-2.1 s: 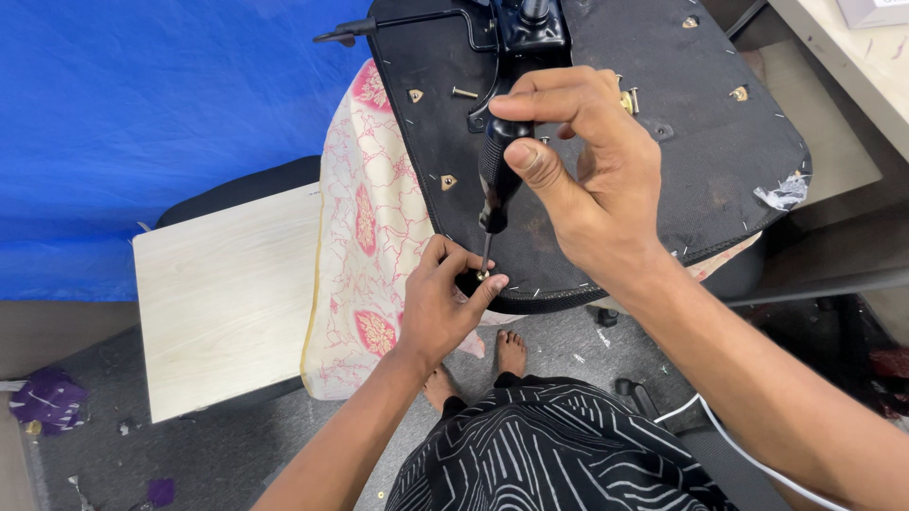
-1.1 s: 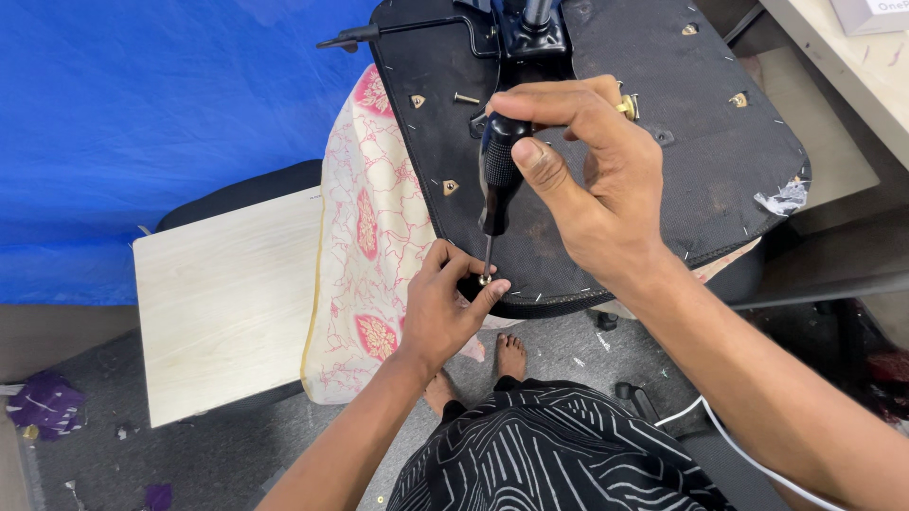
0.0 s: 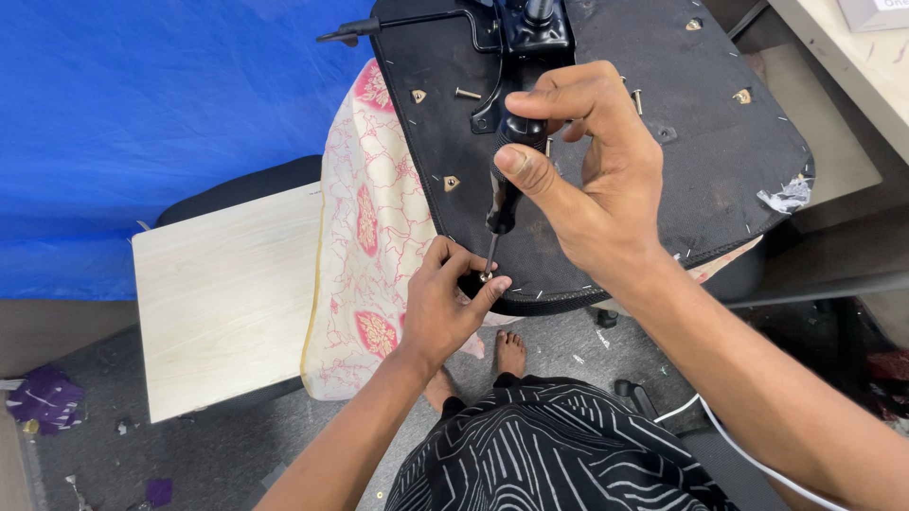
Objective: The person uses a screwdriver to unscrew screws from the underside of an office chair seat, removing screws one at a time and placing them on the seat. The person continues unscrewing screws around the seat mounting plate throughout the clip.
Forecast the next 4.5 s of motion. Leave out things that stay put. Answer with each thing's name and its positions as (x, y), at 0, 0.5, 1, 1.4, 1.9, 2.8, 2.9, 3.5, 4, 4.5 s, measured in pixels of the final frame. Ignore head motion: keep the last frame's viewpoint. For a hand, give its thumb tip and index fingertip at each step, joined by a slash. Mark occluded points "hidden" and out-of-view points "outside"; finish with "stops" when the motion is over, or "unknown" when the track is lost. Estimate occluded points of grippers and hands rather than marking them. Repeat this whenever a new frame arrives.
right hand: (498, 160)/(522, 120) (504, 163)/(517, 110) (529, 143)/(523, 107) (506, 147)/(528, 112) (499, 162)/(513, 115) (496, 158)/(521, 116) (502, 152)/(517, 114) (487, 160)/(508, 111) (514, 147)/(510, 117) (508, 146)/(510, 113)

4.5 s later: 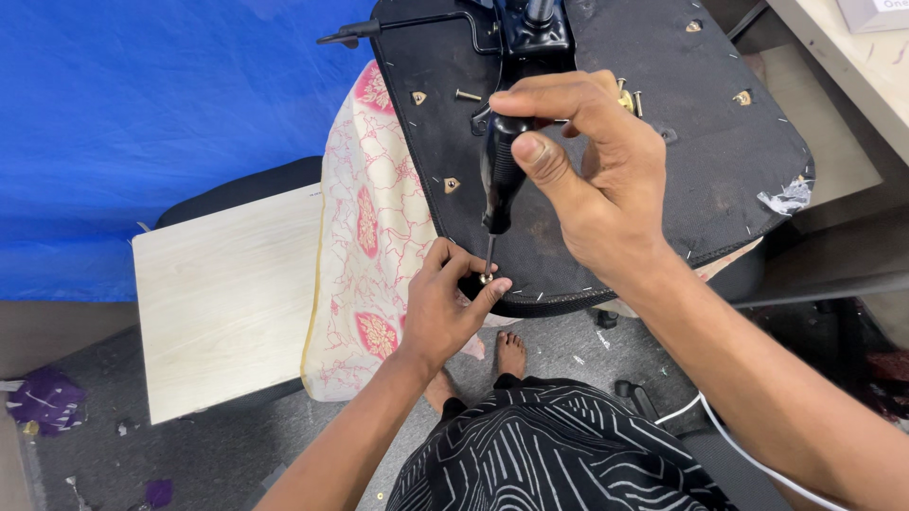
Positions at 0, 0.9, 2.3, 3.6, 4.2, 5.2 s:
right hand: (510, 150)/(511, 116) (524, 141)/(509, 101) (532, 137)/(519, 105) (509, 153)/(524, 115) (496, 161)/(522, 113) (524, 123)/(505, 84)

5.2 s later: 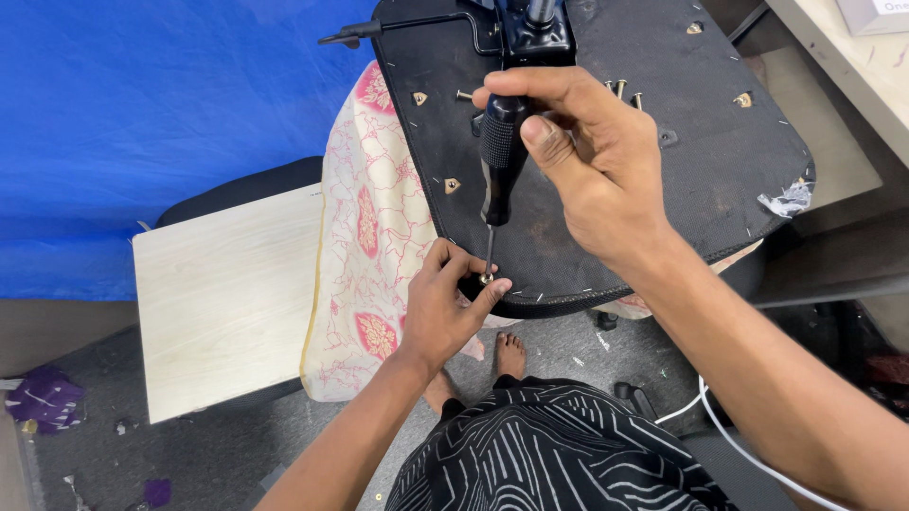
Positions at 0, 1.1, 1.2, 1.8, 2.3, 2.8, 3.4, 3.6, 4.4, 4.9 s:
black-handled screwdriver: (500, 170) (507, 186) (506, 185) (500, 187) (495, 177) (500, 175) (507, 183) (506, 173) (509, 178) (508, 190)
right hand: (523, 125)/(504, 87) (492, 154)/(514, 113) (493, 154)/(513, 111) (490, 157)/(505, 113) (515, 147)/(506, 107) (512, 153)/(513, 108) (497, 156)/(518, 111) (525, 143)/(523, 101) (521, 156)/(527, 108) (494, 168)/(518, 113)

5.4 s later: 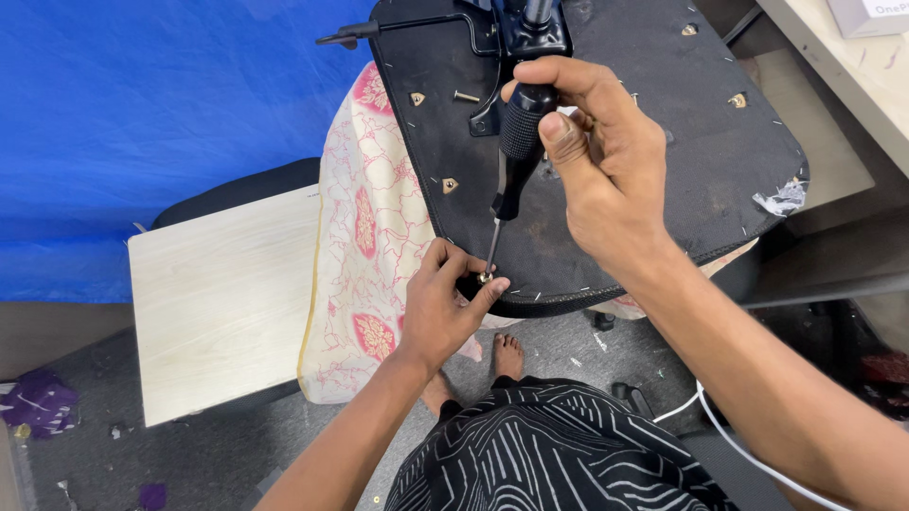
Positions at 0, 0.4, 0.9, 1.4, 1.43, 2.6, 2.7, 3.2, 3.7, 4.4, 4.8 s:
black-handled screwdriver: (517, 165) (507, 178) (507, 169) (519, 157) (524, 151) (576, 203) (575, 205) (576, 207) (573, 216) (574, 223) (574, 223)
short brass screw: (484, 277) (485, 278) (486, 277) (482, 271) (481, 269) (512, 187) hidden hidden hidden hidden hidden
left hand: (508, 284)/(482, 275) (506, 283)/(479, 277) (509, 284)/(481, 273) (503, 274)/(475, 269) (502, 273)/(475, 270) (516, 198)/(509, 174) (524, 198)/(515, 163) (544, 200)/(556, 175) (549, 195)/(560, 174) (545, 176)/(531, 135) (543, 177)/(533, 136)
right hand: (540, 114)/(528, 72) (491, 151)/(511, 88) (521, 132)/(510, 73) (515, 134)/(541, 63) (525, 127)/(553, 54) (604, 143)/(600, 121) (602, 144)/(596, 122) (598, 143)/(589, 121) (579, 151)/(572, 124) (578, 155)/(571, 131) (573, 159)/(565, 132)

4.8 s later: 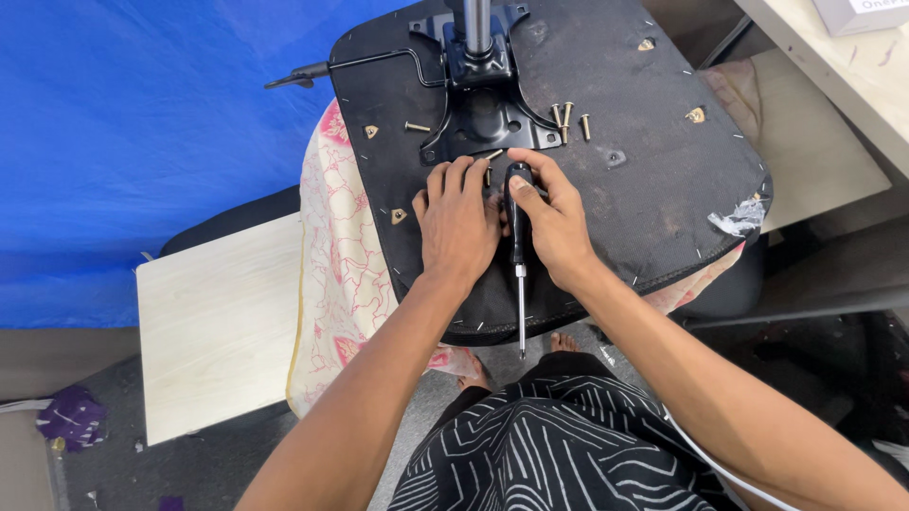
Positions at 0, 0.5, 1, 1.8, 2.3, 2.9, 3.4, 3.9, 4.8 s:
black-handled screwdriver: (518, 244) (558, 231) (663, 148) (735, 116) (743, 132) (734, 141) (723, 144) (712, 150) (687, 152)
left hand: (492, 199)/(481, 160) (509, 180)/(493, 152) (652, 229)/(637, 225) (665, 222)/(649, 214) (685, 220)/(671, 215) (658, 222)/(646, 213) (642, 228)/(641, 218) (643, 231)/(634, 214) (637, 227)/(629, 218)
right hand: (514, 182)/(508, 156) (557, 171)/(542, 141) (674, 92)/(665, 47) (749, 102)/(724, 41) (750, 125)/(715, 72) (748, 138)/(720, 84) (737, 135)/(723, 75) (722, 144)/(713, 92) (700, 132)/(684, 110)

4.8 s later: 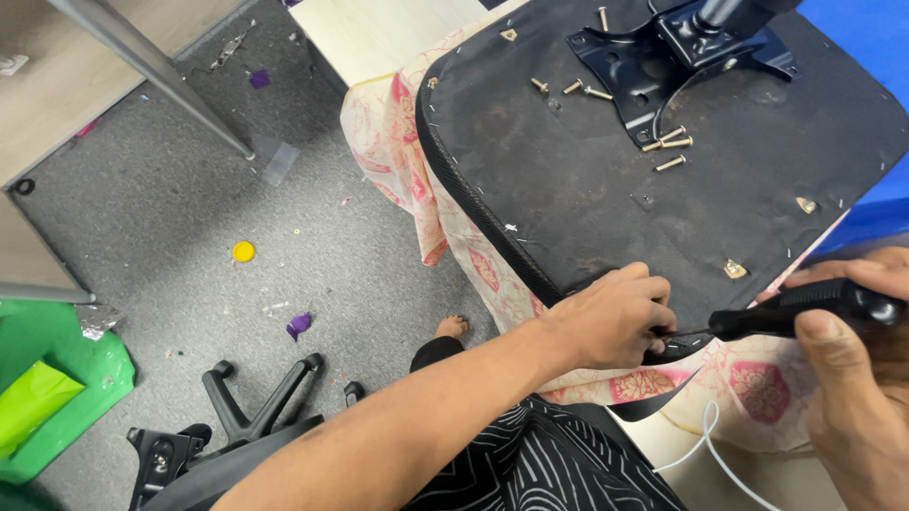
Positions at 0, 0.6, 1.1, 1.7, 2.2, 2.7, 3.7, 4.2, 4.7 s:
black-handled screwdriver: (774, 317) (783, 313) (792, 309) (813, 321) (833, 337) (862, 341) outside outside (908, 288)
left hand: (658, 350)/(665, 338) (665, 352)/(661, 335) (661, 360)/(670, 336) (671, 361)/(672, 339) (652, 365)/(656, 342) (672, 370)/(659, 338) (720, 310)/(731, 311) (732, 294)/(740, 289) (738, 297)/(751, 290)
right hand: (811, 314)/(838, 288) (869, 331)/(846, 299) (896, 310)/(863, 272) (873, 317)/(873, 308) outside/(902, 323) outside outside outside outside

